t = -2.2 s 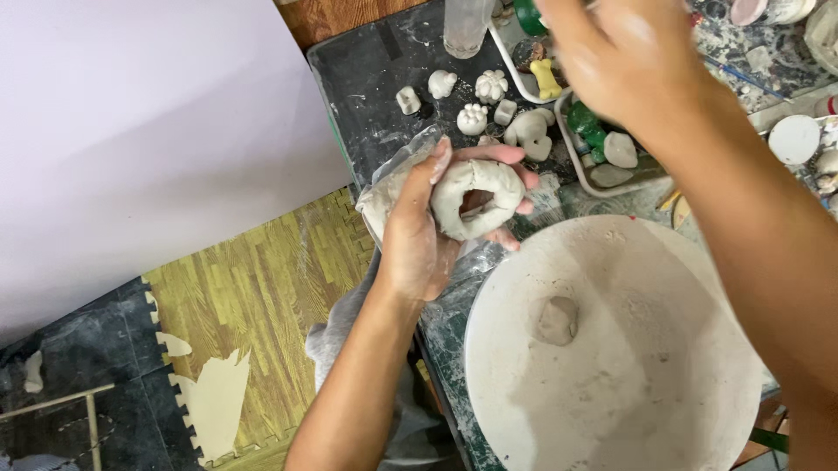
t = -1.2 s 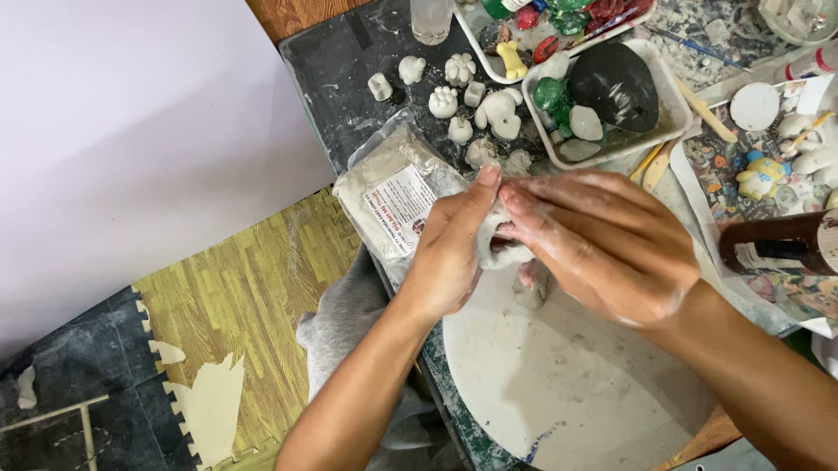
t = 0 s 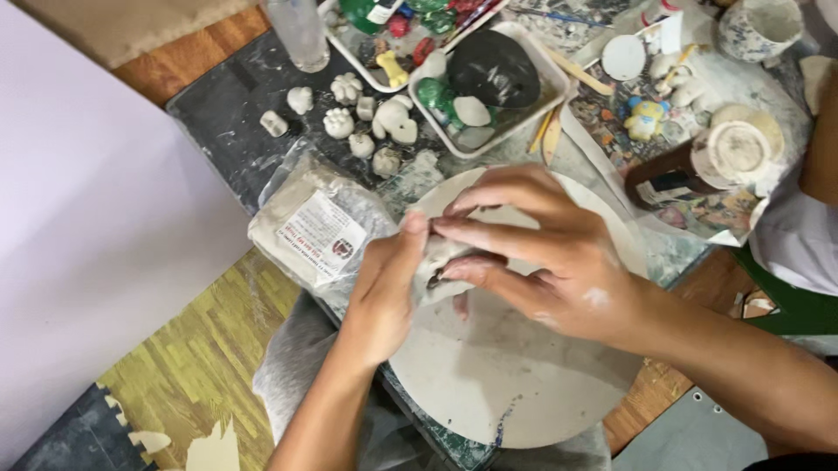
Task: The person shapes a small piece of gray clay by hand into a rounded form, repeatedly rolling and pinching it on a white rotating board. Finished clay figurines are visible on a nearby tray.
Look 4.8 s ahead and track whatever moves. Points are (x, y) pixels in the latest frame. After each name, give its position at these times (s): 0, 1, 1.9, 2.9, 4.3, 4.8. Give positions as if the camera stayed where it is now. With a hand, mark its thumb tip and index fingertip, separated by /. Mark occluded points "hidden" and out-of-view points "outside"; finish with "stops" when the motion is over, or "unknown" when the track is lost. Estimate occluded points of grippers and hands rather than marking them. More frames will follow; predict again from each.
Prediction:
gray clay ring: (445, 268) (630, 460) (561, 395) (539, 372) (551, 402) (551, 402)
left hand: (407, 223)/(468, 246) (555, 368)/(557, 311) (523, 419)/(530, 351) (514, 383)/(489, 325) (549, 374)/(558, 340) (555, 365)/(557, 349)
right hand: (455, 284)/(441, 233) (569, 421)/(561, 374) (557, 401)/(544, 353) (544, 350)/(522, 327) (557, 340)/(543, 309) (560, 337)/(549, 302)

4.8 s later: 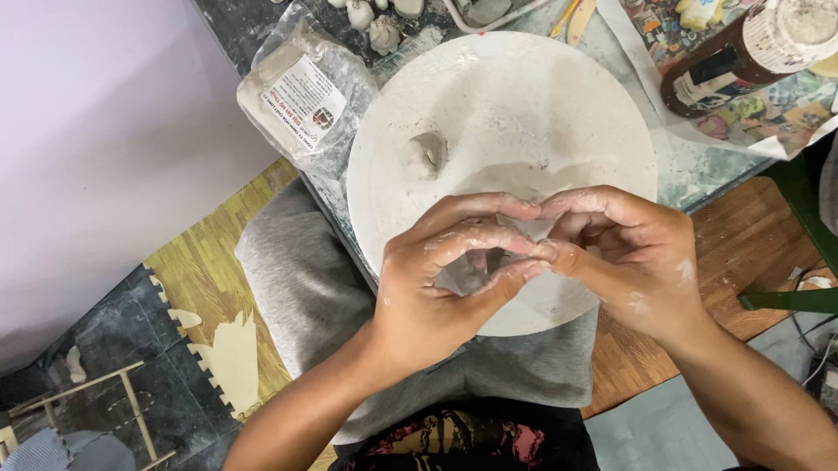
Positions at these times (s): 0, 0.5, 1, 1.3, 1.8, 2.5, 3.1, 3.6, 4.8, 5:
gray clay ring: (471, 268) (471, 268) (471, 268) (501, 278) (509, 273) (526, 271) (529, 254) (520, 247) (504, 254) (494, 271)
left hand: (526, 270)/(527, 249) (527, 277)/(516, 263) (534, 245)/(523, 226) (505, 254)/(504, 242) (467, 282)/(456, 276) (489, 261)/(506, 256) (466, 219)/(499, 214) (465, 236)/(492, 209) (476, 266)/(483, 252) (472, 292)/(487, 281)
right hand: (546, 250)/(541, 211) (546, 259)/(524, 223) (568, 220)/(542, 202) (539, 288)/(535, 250) (544, 302)/(543, 250) (554, 290)/(557, 261) (524, 292)/(552, 231) (517, 263)/(544, 226) (515, 278)/(535, 239) (518, 291)/(534, 256)

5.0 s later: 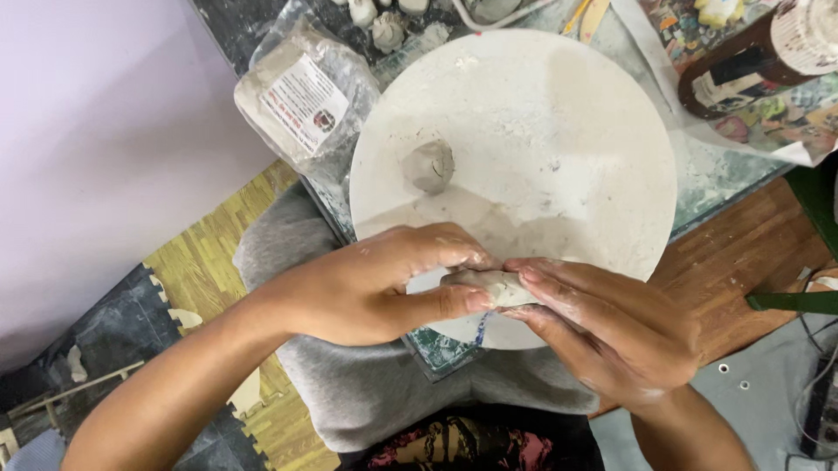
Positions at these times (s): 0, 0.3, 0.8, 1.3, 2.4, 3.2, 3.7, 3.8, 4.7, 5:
gray clay ring: (495, 288) (500, 306) (499, 310) (504, 329) (501, 357) (489, 318) (494, 297) (491, 301) (477, 280) (481, 252)
left hand: (472, 304)/(487, 291) (489, 331)/(492, 300) (497, 356)/(495, 324) (486, 349)/(502, 339) (480, 367)/(476, 355) (470, 340)/(479, 307) (465, 317)/(489, 285) (467, 319)/(488, 289) (501, 312)/(488, 289) (489, 283)/(477, 214)
right hand: (520, 302)/(536, 267) (521, 318)/(542, 281) (522, 328)/(538, 279) (523, 333)/(533, 283) (522, 356)/(522, 322) (500, 334)/(511, 280) (525, 310)/(532, 267) (529, 312)/(539, 272) (506, 294)/(516, 245) (513, 271)/(528, 221)

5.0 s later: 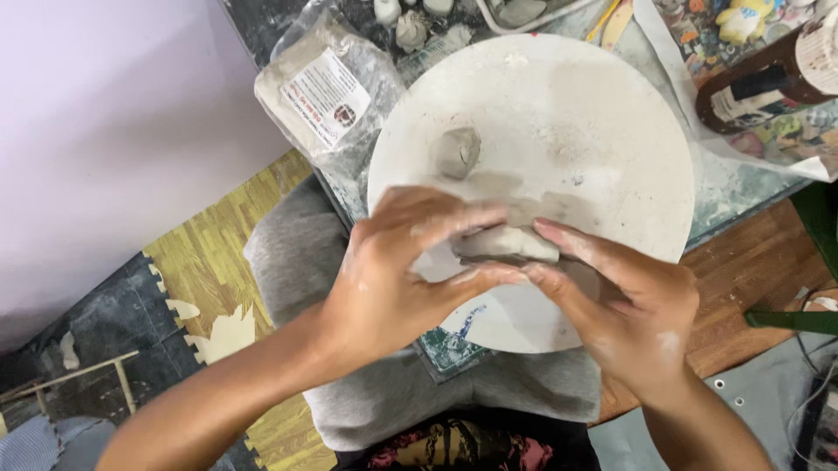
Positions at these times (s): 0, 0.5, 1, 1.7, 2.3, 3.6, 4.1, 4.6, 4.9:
gray clay ring: (507, 245) (512, 246) (507, 234) (503, 255) (501, 268) (503, 253) (498, 253) (495, 256) (508, 264)
left hand: (512, 277)/(506, 206) (508, 263)/(509, 218) (486, 231)/(496, 182) (469, 288)/(493, 239) (484, 293)/(493, 259) (485, 313)/(483, 300) (487, 312)/(486, 295) (493, 340)/(485, 278) (479, 317)/(495, 269)
right hand: (533, 266)/(552, 216) (544, 244)/(548, 213) (544, 200)/(532, 181) (508, 293)/(511, 241) (511, 303)/(514, 264) (516, 319)/(511, 287) (514, 315)/(510, 286) (514, 317)/(510, 291) (525, 305)/(541, 233)

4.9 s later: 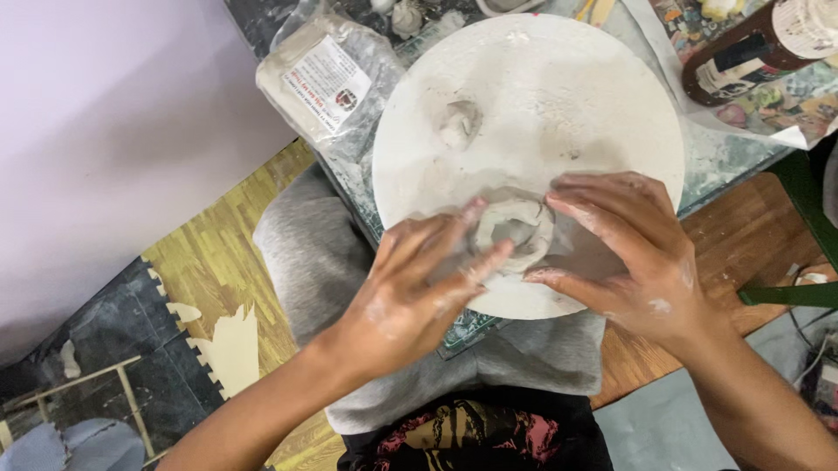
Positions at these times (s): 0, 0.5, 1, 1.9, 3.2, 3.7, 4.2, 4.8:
gray clay ring: (513, 233) (509, 234) (514, 231) (514, 231) (516, 265) (518, 302) (529, 261) (519, 298)
left hand: (486, 287)/(502, 234) (480, 278)/(517, 181) (500, 277)/(515, 200) (499, 272)/(502, 219) (507, 270)/(513, 216) (524, 314)/(525, 235) (494, 284)/(515, 251) (506, 297)/(526, 284)
right hand: (530, 275)/(544, 200) (528, 272)/(551, 191) (557, 271)/(577, 183) (555, 260)/(563, 215) (542, 264)/(561, 244) (552, 291)/(564, 288) (544, 293)/(563, 236) (538, 304)/(546, 261)

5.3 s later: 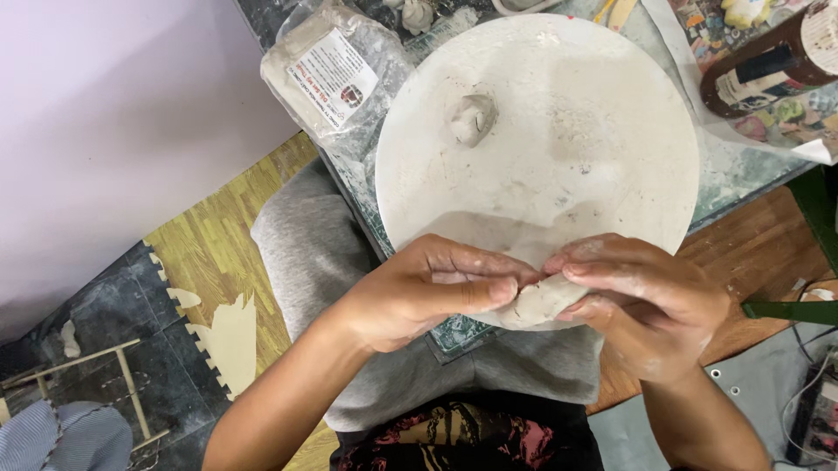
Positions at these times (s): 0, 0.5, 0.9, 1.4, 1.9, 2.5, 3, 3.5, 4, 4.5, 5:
gray clay ring: (541, 300) (530, 318) (544, 256) (539, 248) (545, 248) (519, 269) (525, 230) (538, 236) (538, 221) (515, 220) (529, 235)
left hand: (506, 287)/(536, 279) (525, 286)/(536, 292) (510, 281)/(534, 245) (523, 260)/(535, 243) (513, 250)/(532, 246) (543, 289)/(512, 294) (511, 232)/(511, 180) (516, 226)/(493, 211) (501, 211)/(508, 178) (535, 229)/(547, 175) (516, 242)/(539, 226)
right hand: (570, 298)/(576, 266) (562, 312)/(567, 281) (576, 261)/(578, 230) (555, 263)/(567, 226) (556, 269)/(574, 218) (527, 295)/(536, 253) (552, 256)/(566, 217) (561, 243)/(570, 207) (552, 231)/(559, 187) (527, 264)/(554, 233) (530, 292)/(553, 242)

